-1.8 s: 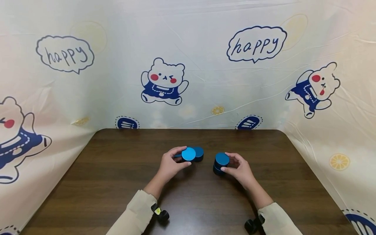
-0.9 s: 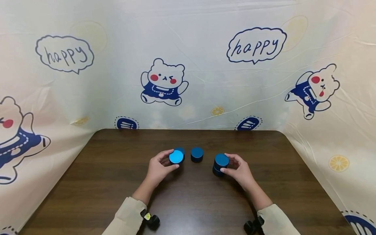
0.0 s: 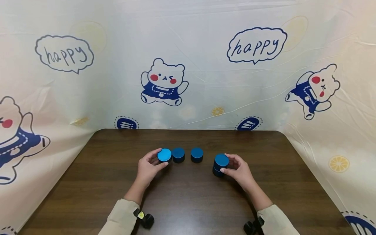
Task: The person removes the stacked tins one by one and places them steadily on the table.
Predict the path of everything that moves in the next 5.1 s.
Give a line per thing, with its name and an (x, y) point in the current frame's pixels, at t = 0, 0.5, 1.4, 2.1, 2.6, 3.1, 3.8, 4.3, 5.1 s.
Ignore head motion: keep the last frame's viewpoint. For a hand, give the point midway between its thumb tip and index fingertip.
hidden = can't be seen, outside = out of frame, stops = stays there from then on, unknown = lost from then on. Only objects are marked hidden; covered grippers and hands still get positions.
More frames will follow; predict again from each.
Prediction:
left hand: (159, 157) (156, 155) (155, 154) (159, 148) (168, 149) (180, 151) (200, 156) (207, 158) (216, 161)

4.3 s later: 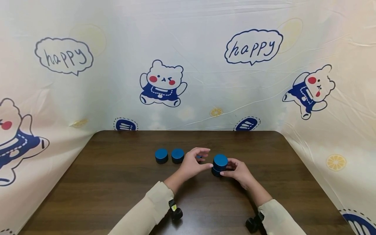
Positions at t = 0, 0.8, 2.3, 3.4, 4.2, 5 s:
round blue tin: (220, 162) (220, 162) (214, 162) (206, 162) (198, 163) (189, 163)
left hand: (206, 158) (215, 161) (209, 161) (201, 162) (194, 163) (184, 162)

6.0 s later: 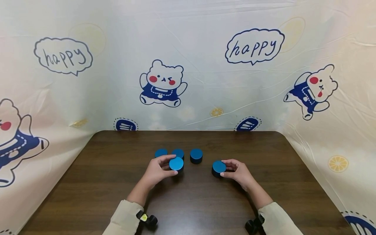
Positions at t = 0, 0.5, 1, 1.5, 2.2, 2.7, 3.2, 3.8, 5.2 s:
round blue tin: (176, 165) (170, 166) (162, 167) (155, 167) (146, 165) (144, 162) (142, 159) stops
left hand: (171, 164) (164, 165) (156, 165) (149, 166) (139, 163) (137, 159) (136, 157) (137, 155) (137, 154)

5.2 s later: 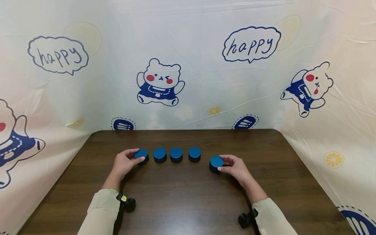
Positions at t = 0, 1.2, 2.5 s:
round blue tin: (216, 164) (214, 155) (214, 155)
right hand: (213, 163) (210, 153) (215, 156)

